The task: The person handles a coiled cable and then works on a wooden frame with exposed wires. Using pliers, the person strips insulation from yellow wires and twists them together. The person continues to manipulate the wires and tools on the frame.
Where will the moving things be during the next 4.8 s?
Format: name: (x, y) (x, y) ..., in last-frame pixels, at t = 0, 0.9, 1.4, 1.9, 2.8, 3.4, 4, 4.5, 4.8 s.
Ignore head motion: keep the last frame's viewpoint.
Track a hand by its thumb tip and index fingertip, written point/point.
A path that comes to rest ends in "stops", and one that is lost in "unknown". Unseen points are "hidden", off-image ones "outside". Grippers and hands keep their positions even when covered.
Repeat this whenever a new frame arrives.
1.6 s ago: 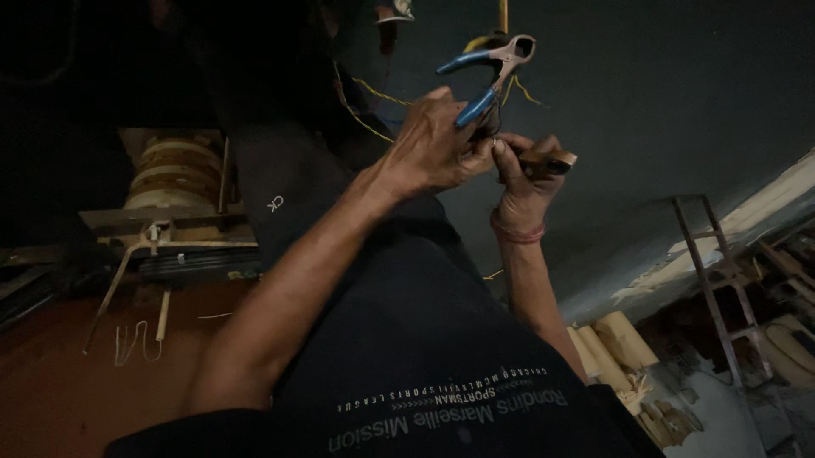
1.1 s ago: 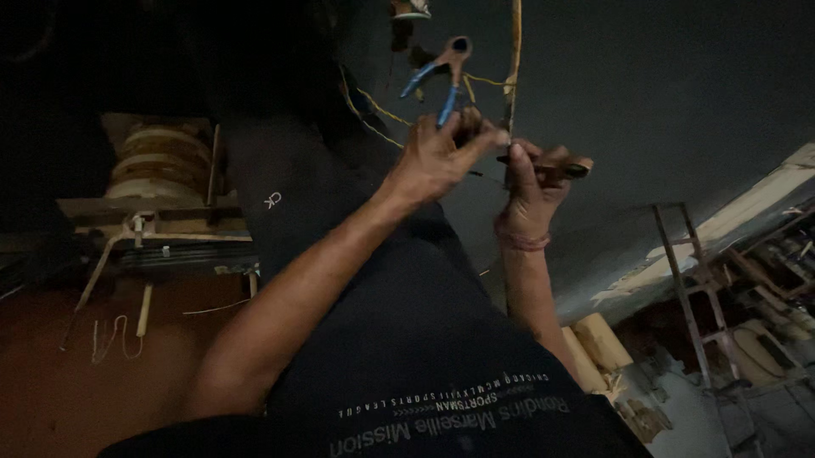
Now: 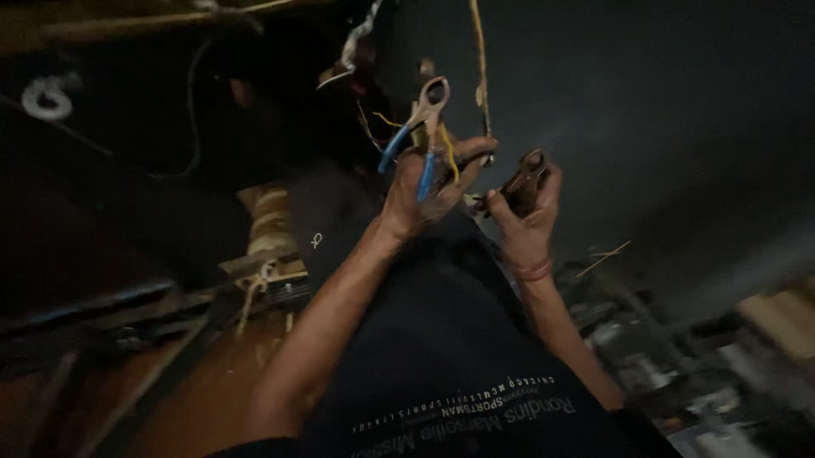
blue-handled clamp: (422, 125) (373, 112) (378, 117) (380, 116) (305, 203) (262, 218) (116, 240) (144, 231) (114, 251)
yellow-handled clamp: (427, 70) (402, 75) (400, 74) (402, 69) (302, 145) (254, 163) (102, 205) (136, 197) (142, 170)
black-handled clamp: (522, 184) (458, 197) (461, 196) (459, 192) (453, 183) (438, 179) (433, 172) stops
bunch of thin yellow and coloured wires: (379, 123) (420, 124) (413, 127) (412, 126) (354, 165) (302, 186) (187, 247) (206, 241) (200, 256)
left hand: (475, 160)/(484, 141) (441, 164)/(449, 147) (447, 167)/(456, 149) (449, 165)/(458, 147) (389, 220)/(391, 203) (344, 239)/(342, 215) (95, 271)/(182, 200) (126, 281)/(216, 211) (104, 288)/(193, 227)
right hand: (492, 191)/(524, 164) (431, 193)/(439, 219) (434, 199)/(439, 214) (431, 195)/(441, 213) (437, 190)/(439, 188) (450, 199)/(463, 173) (251, 232)/(258, 224) (180, 217)/(196, 214) (182, 199)/(196, 200)

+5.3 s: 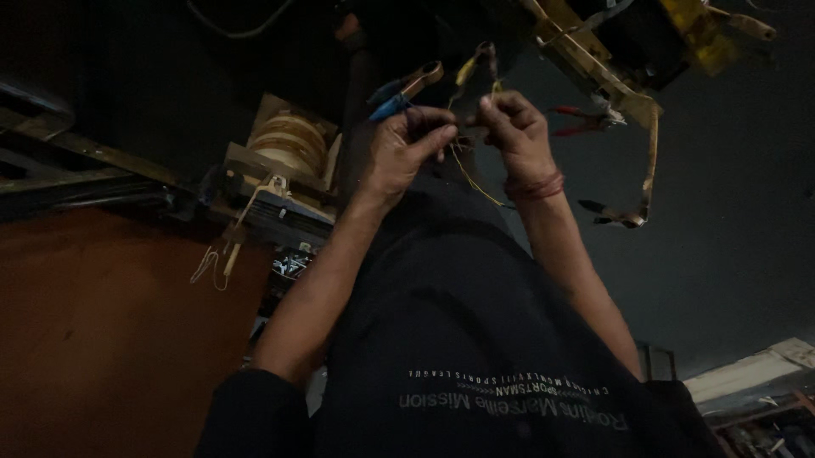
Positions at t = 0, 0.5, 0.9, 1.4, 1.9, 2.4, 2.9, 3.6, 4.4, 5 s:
blue-handled clamp: (406, 90) (387, 91) (393, 89) (385, 97) (392, 91) (398, 91) (397, 98) (399, 92) (398, 87) (394, 75)
yellow-handled clamp: (479, 65) (492, 72) (505, 72) (490, 81) (471, 85) (467, 94) (470, 98) (483, 90) (483, 94) (484, 86)
bunch of thin yellow and coloured wires: (458, 148) (452, 136) (455, 132) (451, 136) (451, 131) (453, 141) (454, 148) (456, 139) stops
left hand: (453, 130)/(456, 119) (441, 135)/(440, 134) (449, 127)/(452, 110) (442, 126)/(448, 115) (429, 135)/(433, 126) (440, 144)/(442, 133) (439, 149)/(443, 139) (443, 144)/(443, 124) (446, 137)/(447, 124) (444, 122)/(444, 111)
right hand: (484, 102)/(480, 104) (496, 86)/(475, 99) (474, 103)/(469, 114) (468, 124)/(459, 129) (451, 151)/(447, 149) (467, 142)/(448, 148) (462, 159)/(451, 148) (459, 160)/(457, 149) (463, 157)/(458, 156) (464, 148)/(457, 142)

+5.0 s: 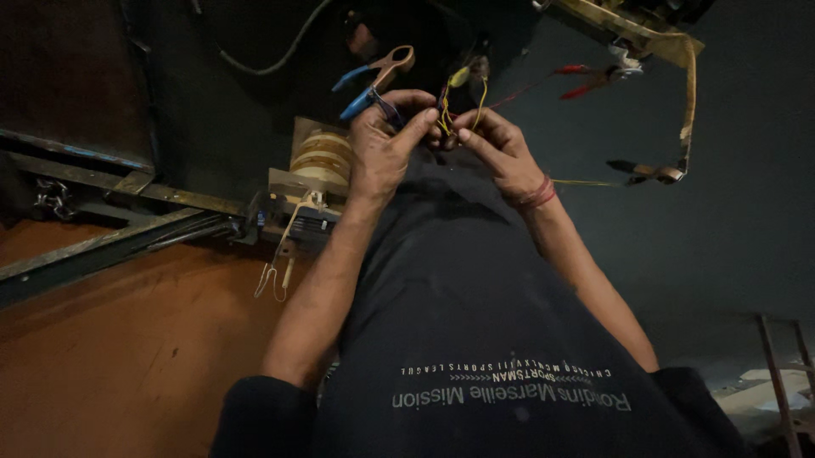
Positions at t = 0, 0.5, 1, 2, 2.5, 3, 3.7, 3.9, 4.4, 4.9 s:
blue-handled clamp: (377, 78) (426, 88) (426, 97) (398, 94) (397, 102) (416, 105) (430, 117) (420, 109) (420, 114) (418, 97)
yellow-handled clamp: (471, 66) (465, 61) (480, 58) (476, 61) (479, 55) (482, 61) (475, 70) (472, 61) (457, 76) (467, 75)
bunch of thin yellow and coloured wires: (450, 122) (469, 121) (457, 117) (460, 111) (458, 107) (462, 112) (467, 111) (464, 110) (459, 121) (463, 126)
left hand: (433, 112)/(433, 101) (455, 131)/(456, 120) (455, 146)/(459, 134) (441, 136)/(438, 120) (437, 138)/(438, 130) (447, 133)/(447, 134) (451, 148)/(455, 131) (444, 141)/(448, 132) (445, 143)/(445, 129) (445, 135)/(445, 137)
right hand: (463, 133)/(456, 128) (458, 134)/(456, 127) (483, 79)/(453, 121) (450, 127)/(441, 136) (450, 124)/(446, 124) (454, 125)/(451, 127) (457, 125)/(452, 128) (458, 126)/(453, 133) (452, 136)/(449, 141) (447, 155)/(454, 147)

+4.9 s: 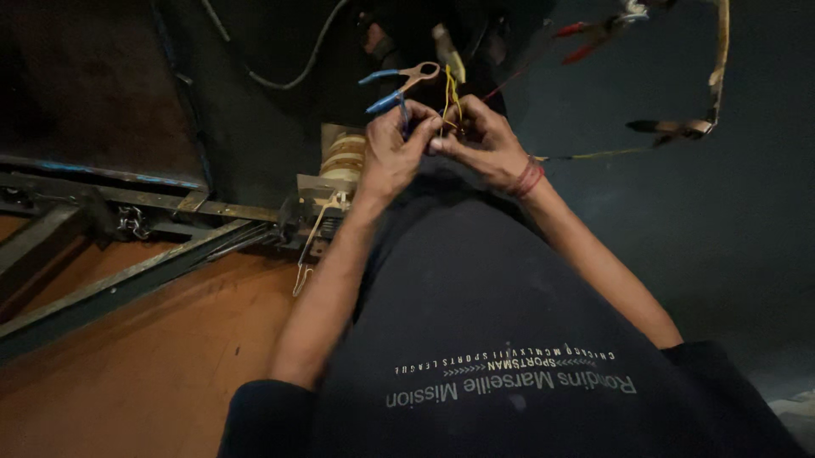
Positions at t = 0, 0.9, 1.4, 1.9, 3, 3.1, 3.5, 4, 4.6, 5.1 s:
blue-handled clamp: (402, 83) (406, 87) (399, 87) (411, 101) (410, 118) (399, 118) (387, 94) (414, 110) (403, 71) (381, 55)
yellow-handled clamp: (448, 52) (453, 55) (434, 44) (434, 44) (443, 48) (430, 47) (442, 26) (439, 45) (446, 40) (407, 30)
bunch of thin yellow and coloured wires: (452, 106) (451, 103) (445, 100) (449, 95) (448, 87) (442, 90) (439, 91) (440, 83) (442, 93) (434, 94)
left hand: (435, 118)/(436, 120) (437, 119)/(434, 126) (432, 117)/(431, 125) (429, 125)/(433, 103) (416, 136)/(419, 108) (415, 127)/(425, 109) (419, 111)/(420, 119) (406, 123)/(408, 107) (421, 104)/(426, 113) (415, 91)/(418, 101)
right hand: (439, 137)/(446, 128) (448, 116)/(446, 122) (443, 118)/(439, 119) (449, 108)/(445, 115) (444, 116)/(446, 121) (442, 115)/(440, 119) (428, 113)/(433, 113) (431, 109)/(429, 111) (434, 106)/(438, 107) (455, 66)/(451, 68)

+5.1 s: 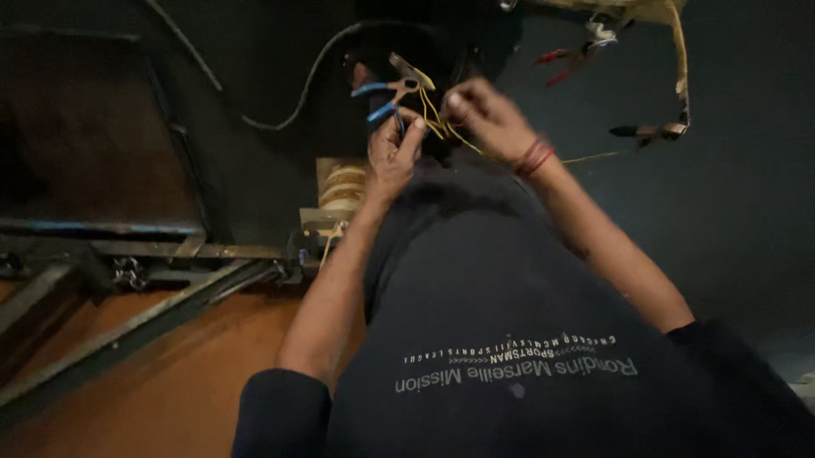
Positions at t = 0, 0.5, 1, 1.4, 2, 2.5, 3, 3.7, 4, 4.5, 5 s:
blue-handled clamp: (388, 94) (396, 90) (283, 64) (264, 62) (271, 101) (286, 102) (289, 111) (376, 98) (388, 89) (392, 64) (375, 93)
yellow-handled clamp: (411, 71) (411, 43) outside (585, 15) outside outside outside outside stops
bunch of thin yellow and coloured wires: (439, 123) (446, 120) (438, 100) (431, 94) (429, 96) (443, 102) (443, 111) (434, 115) (439, 123) (434, 120) (463, 114)
left hand: (422, 123)/(424, 131) (424, 121)/(425, 122) (309, 69)/(326, 73) (279, 66)/(296, 71) (292, 108)/(306, 108) (307, 111)/(321, 114) (309, 120)/(321, 121) (395, 138)/(398, 118) (411, 140)/(410, 114) (380, 104)/(401, 110) (363, 118)/(379, 129)
right hand: (457, 98)/(452, 100) (402, 42)/(409, 62) outside outside outside outside outside (426, 65)/(403, 101) (402, 83)/(390, 89) (411, 49)/(409, 52) (378, 78)/(363, 70)

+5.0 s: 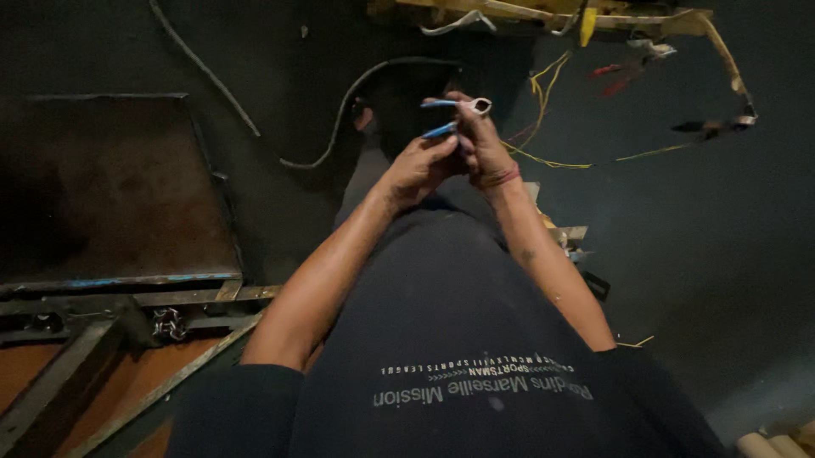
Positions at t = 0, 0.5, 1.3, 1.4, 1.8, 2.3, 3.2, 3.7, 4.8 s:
blue-handled clamp: (458, 114) (467, 99) (456, 74) (456, 77) (455, 77) (453, 78) (505, 70) stops
bunch of thin yellow and coloured wires: (531, 127) (537, 117) (529, 126) (529, 126) (529, 126) (529, 126) (529, 126) (529, 126) (533, 145)
left hand: (454, 137)/(467, 146) (421, 105)/(426, 101) (437, 58)/(461, 31) (436, 62)/(461, 34) (437, 58)/(471, 35) (433, 51)/(462, 19) (218, 122)/(228, 111) (164, 156)/(222, 161) (258, 138)/(249, 133)
right hand: (469, 100)/(449, 95) (475, 68)/(462, 85) (451, 60)/(450, 93) (446, 67)/(443, 95) (440, 52)/(431, 72) (440, 30)/(433, 61) (406, 115)/(429, 113) (324, 264)/(328, 259) (591, 136)/(586, 147)

